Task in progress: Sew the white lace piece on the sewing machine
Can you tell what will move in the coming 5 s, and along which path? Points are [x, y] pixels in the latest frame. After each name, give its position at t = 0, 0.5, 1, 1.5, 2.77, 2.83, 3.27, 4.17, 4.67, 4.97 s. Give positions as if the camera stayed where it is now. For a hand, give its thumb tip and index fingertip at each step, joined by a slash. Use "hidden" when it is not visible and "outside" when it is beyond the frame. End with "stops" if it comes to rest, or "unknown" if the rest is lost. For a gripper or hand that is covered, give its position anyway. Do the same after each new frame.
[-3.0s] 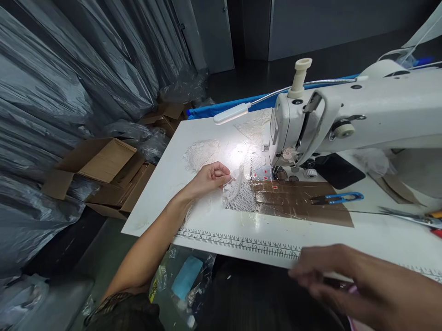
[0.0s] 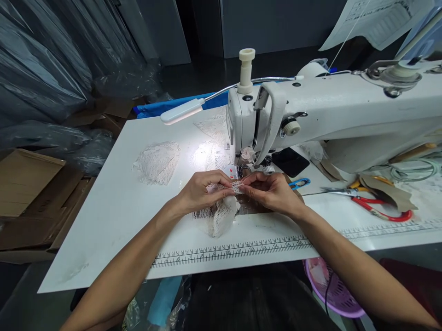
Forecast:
white lace piece: [222, 206] [224, 204] [224, 203] [222, 204] [226, 204] [225, 204] [225, 205] [234, 201] [233, 199] [233, 197]
left hand: [236, 195]/[233, 192] [234, 191]/[228, 187] [236, 197]/[233, 180] [236, 192]/[234, 176] [236, 188]/[232, 178] [235, 187]/[232, 177] [231, 192]/[237, 188] [233, 199]/[240, 187] [234, 198]/[236, 184] [238, 200]/[239, 189]
right hand: [242, 189]/[242, 192] [241, 190]/[246, 187] [242, 187]/[244, 183] [242, 188]/[245, 182] [243, 190]/[240, 180] [242, 192]/[240, 180] [246, 193]/[246, 183] [249, 194]/[252, 193] [243, 189]/[247, 186] [246, 192]/[243, 188]

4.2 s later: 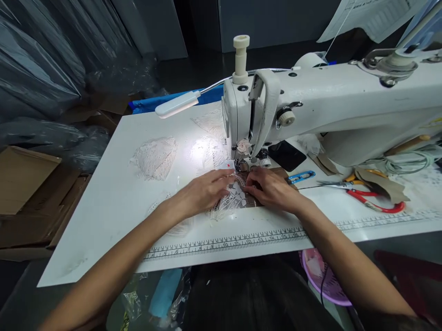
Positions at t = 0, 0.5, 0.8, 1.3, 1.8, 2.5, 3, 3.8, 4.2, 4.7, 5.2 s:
white lace piece: [231, 195] [230, 193] [230, 191] [229, 190] [230, 189] [227, 190] [228, 190] [227, 190] [228, 186] stops
left hand: [230, 193]/[237, 181] [231, 192]/[233, 179] [235, 194]/[236, 183] [231, 192]/[234, 193] [231, 189]/[235, 189] [230, 191]/[233, 192] [226, 185]/[228, 184] [229, 187]/[232, 178] [232, 180]/[237, 174] stops
right hand: [245, 188]/[249, 187] [240, 183]/[244, 180] [243, 186]/[240, 182] [248, 186]/[241, 186] [245, 188]/[233, 180] [248, 189]/[235, 183] [245, 195]/[234, 193] [246, 196]/[234, 192] [247, 192]/[235, 188] stops

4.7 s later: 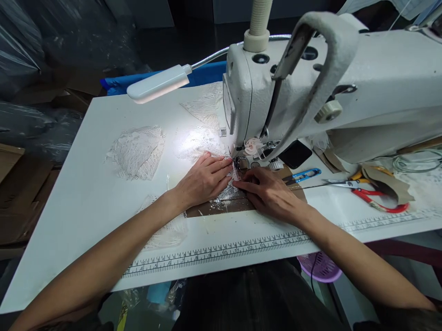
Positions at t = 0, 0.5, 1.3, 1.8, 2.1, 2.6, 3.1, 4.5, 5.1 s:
white lace piece: [227, 185] [226, 183] [225, 184] [227, 179] [227, 176] [225, 170] [224, 163] [221, 161] [221, 160]
right hand: [248, 190]/[234, 186] [247, 190]/[233, 186] [248, 190]/[234, 185] [248, 189]/[233, 183] [248, 189]/[234, 180] [249, 186]/[237, 172] [257, 177]/[245, 174] [257, 176]/[243, 170] [250, 178]/[238, 170]

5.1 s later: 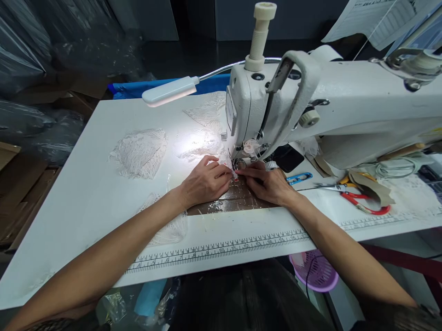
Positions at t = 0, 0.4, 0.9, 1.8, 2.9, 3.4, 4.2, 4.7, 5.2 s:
white lace piece: [221, 162] [220, 161] [219, 157] [217, 154] hidden hidden hidden hidden hidden
white lace piece: [166, 224] [166, 224] [166, 224] [166, 224] [146, 228] [158, 224] [213, 216] [218, 205] [219, 208]
left hand: [230, 180]/[233, 180] [230, 181]/[233, 181] [228, 179]/[233, 175] [226, 169]/[219, 165] [161, 206]/[150, 203] [162, 198]/[163, 200] [227, 203]/[223, 190] [230, 194]/[234, 191] [236, 192]/[231, 192]
right hand: [248, 179]/[237, 171] [246, 184]/[234, 177] [245, 182]/[236, 173] [262, 170]/[258, 168] [255, 184]/[250, 173] [248, 192]/[238, 185] [244, 196]/[234, 189] [254, 175]/[247, 174] [240, 198]/[231, 189]

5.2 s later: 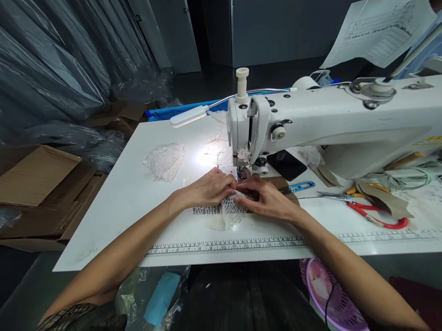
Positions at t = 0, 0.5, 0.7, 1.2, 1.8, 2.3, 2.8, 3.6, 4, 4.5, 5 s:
white lace piece: [222, 208] [224, 207] [221, 204] [224, 185] [226, 184] [229, 184] [229, 183] [226, 193] stops
left hand: [236, 194]/[233, 195] [232, 189]/[230, 191] [232, 179]/[227, 188] [229, 199]/[230, 193] [231, 198]/[231, 198] [231, 198]/[234, 197] [233, 199]/[236, 198] [231, 198]/[234, 184] [229, 197]/[232, 186] [229, 197]/[232, 186] [229, 194]/[231, 183]
right hand: [238, 199]/[233, 191] [241, 199]/[243, 200] [234, 198]/[239, 198] [248, 183]/[246, 183] [245, 190]/[236, 181] [250, 191]/[238, 182] [250, 192]/[237, 184] [250, 201]/[235, 198] [250, 201]/[235, 197] [249, 201]/[235, 196] [249, 201]/[236, 200]

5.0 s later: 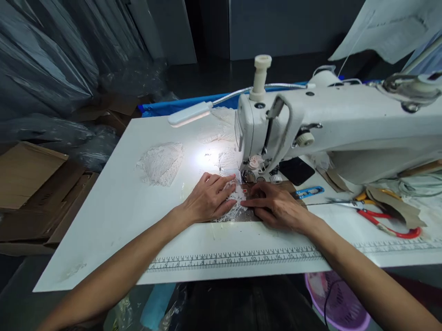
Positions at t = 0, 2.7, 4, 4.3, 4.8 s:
white lace piece: [231, 199] [220, 200] [229, 192] stops
left hand: [235, 202]/[236, 188] [222, 156]/[227, 155] [239, 209]/[241, 206] stops
right hand: [255, 208]/[242, 207] [269, 179]/[264, 181] [256, 212]/[242, 210] [259, 200]/[246, 191] [260, 204]/[245, 192]

